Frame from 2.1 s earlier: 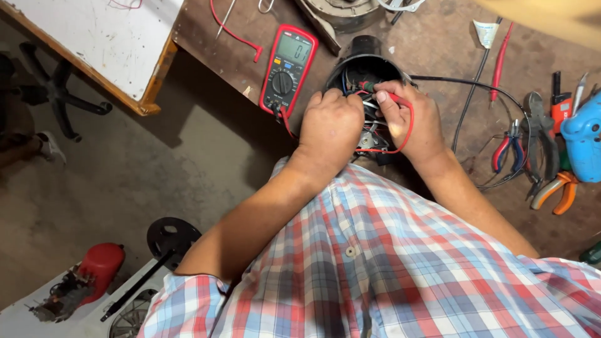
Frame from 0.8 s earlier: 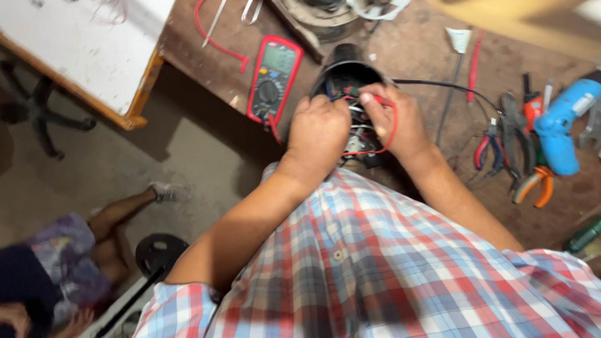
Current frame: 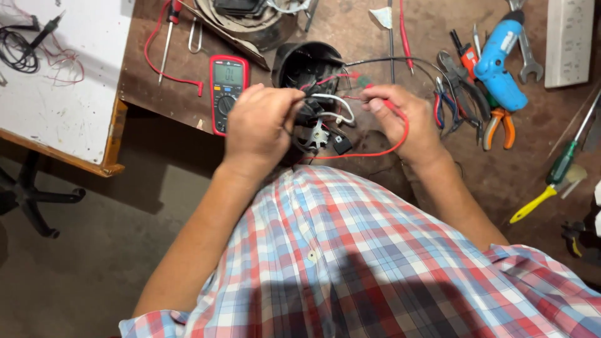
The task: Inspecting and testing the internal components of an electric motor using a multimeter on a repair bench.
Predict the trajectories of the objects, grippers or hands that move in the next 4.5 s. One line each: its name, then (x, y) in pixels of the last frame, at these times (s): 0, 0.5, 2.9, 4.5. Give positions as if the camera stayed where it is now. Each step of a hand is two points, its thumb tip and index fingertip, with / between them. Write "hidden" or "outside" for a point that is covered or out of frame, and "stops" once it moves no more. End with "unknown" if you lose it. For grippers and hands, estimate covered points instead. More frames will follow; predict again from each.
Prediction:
red digital multimeter: (228, 92) (228, 92) (228, 92) (215, 75)
red test probe with green tape: (372, 89) (362, 114) outside outside
black test probe: (302, 97) (183, 108) hidden hidden
left hand: (300, 103)/(300, 97) (165, 138)/(171, 119) outside outside
right hand: (372, 101)/(362, 95) (330, 164)/(326, 139) (249, 161)/(267, 165) (123, 34)/(124, 41)

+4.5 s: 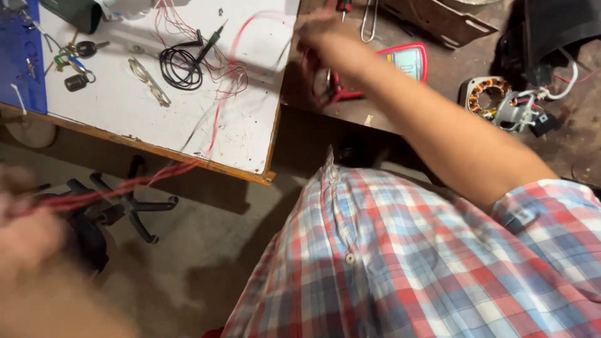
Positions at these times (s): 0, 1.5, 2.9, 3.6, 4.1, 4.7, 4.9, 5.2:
red digital multimeter: (390, 68) (378, 69) stops
red test probe with green tape: (52, 204) (296, 63) stops
silver motor end bracket: (516, 112) (554, 106) (557, 99) outside (591, 115) (580, 120) (577, 121) (581, 114)
small black capacitor: (544, 123) hidden outside outside outside outside outside outside
left hand: (43, 133)/(42, 104) (454, 127)/(457, 97) (503, 114)/(506, 115) (519, 128)/(518, 129) (519, 128)/(521, 130) (516, 132)/(518, 130) (524, 134)/(514, 128) (531, 128)/(516, 121)
right hand: (300, 38)/(302, 46) (497, 127)/(524, 94) (545, 128)/(559, 111) (560, 138)/(581, 112) (554, 130)/(560, 111) (538, 136)/(546, 113) (530, 148)/(539, 126) (541, 143)/(552, 129)

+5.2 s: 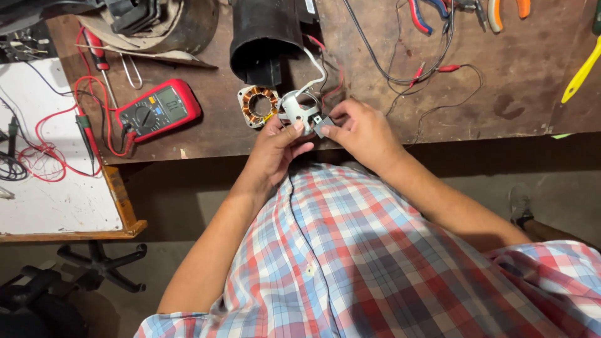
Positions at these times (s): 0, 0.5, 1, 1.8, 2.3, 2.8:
silver motor end bracket: (299, 111) (298, 112) (301, 109) (299, 113) (299, 112) (295, 95)
small black capacitor: (323, 126) (317, 119) (320, 115) (320, 117) (321, 118) (331, 93)
left hand: (302, 122)/(300, 115) (298, 122)/(299, 118) (297, 120)/(300, 122) (302, 125)/(295, 129) (302, 122)/(296, 126) (301, 107)/(294, 107)
right hand: (323, 130)/(332, 112) (320, 124)/(321, 108) (324, 104)/(330, 103) (319, 117)/(325, 109) (325, 111)/(325, 109) (344, 94)/(345, 85)

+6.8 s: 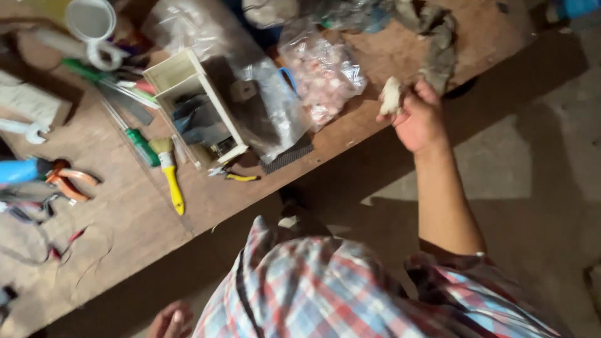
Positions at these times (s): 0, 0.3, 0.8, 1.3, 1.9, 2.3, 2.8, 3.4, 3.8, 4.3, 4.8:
silver motor end bracket: hidden outside outside outside outside outside outside (9, 295) (2, 296) (6, 296) (2, 289)
small white rag: (391, 97) (229, 224) (62, 317) outside (5, 280) (18, 272) (17, 290) (1, 283) (6, 260) (36, 271) (32, 257)
left hand: (179, 313)/(185, 305) (186, 311)/(173, 270) (62, 322)/(59, 320) (3, 318)/(20, 309) (17, 300)/(24, 301) (14, 304)/(22, 299) (21, 303)/(24, 303) (35, 300)/(36, 299) (29, 301)/(34, 299) (30, 302)/(36, 298) (28, 300)/(21, 289)
right hand: (401, 95)/(404, 88) (232, 219)/(225, 210) (53, 321)/(56, 298) outside (4, 282)/(2, 278) (13, 273)/(20, 267) (13, 295)/(18, 288) outside outside (42, 274)/(27, 271) (37, 259)/(23, 256)

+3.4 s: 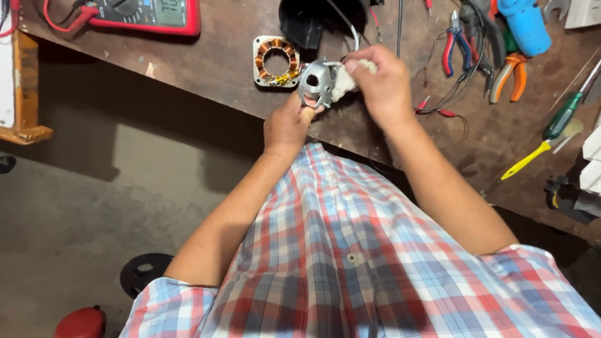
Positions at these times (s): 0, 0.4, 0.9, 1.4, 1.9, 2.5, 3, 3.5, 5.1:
silver motor end bracket: (316, 84) (315, 79) (305, 78) (331, 77) (333, 81) (331, 83) (315, 71) (334, 75) (341, 81)
small white rag: (347, 77) (391, 71) (367, 95) (380, 81) (353, 85) (343, 78) (347, 113) (372, 54) (355, 131)
left hand: (318, 107)/(309, 103) (317, 105)/(313, 104) (307, 102)/(304, 100) (320, 104)/(329, 90) (329, 112)/(322, 94) (335, 105)/(323, 105) (304, 91)/(308, 95) (339, 106)/(326, 102) (271, 108)/(261, 54)
right hand: (344, 67)/(345, 60) (384, 66)/(391, 53) (365, 102)/(360, 87) (379, 86)/(376, 71) (354, 93)/(349, 78) (354, 84)/(354, 80) (345, 119)/(346, 105) (381, 61)/(376, 50) (358, 120)/(347, 112)

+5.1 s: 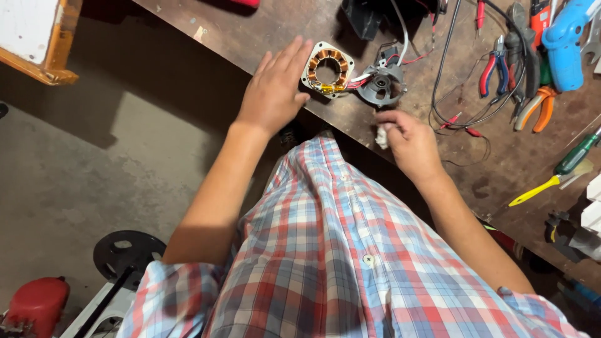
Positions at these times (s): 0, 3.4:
left hand: (307, 99)/(310, 43) (195, 250)/(192, 241)
right hand: (389, 125)/(378, 116) (232, 234)/(198, 193)

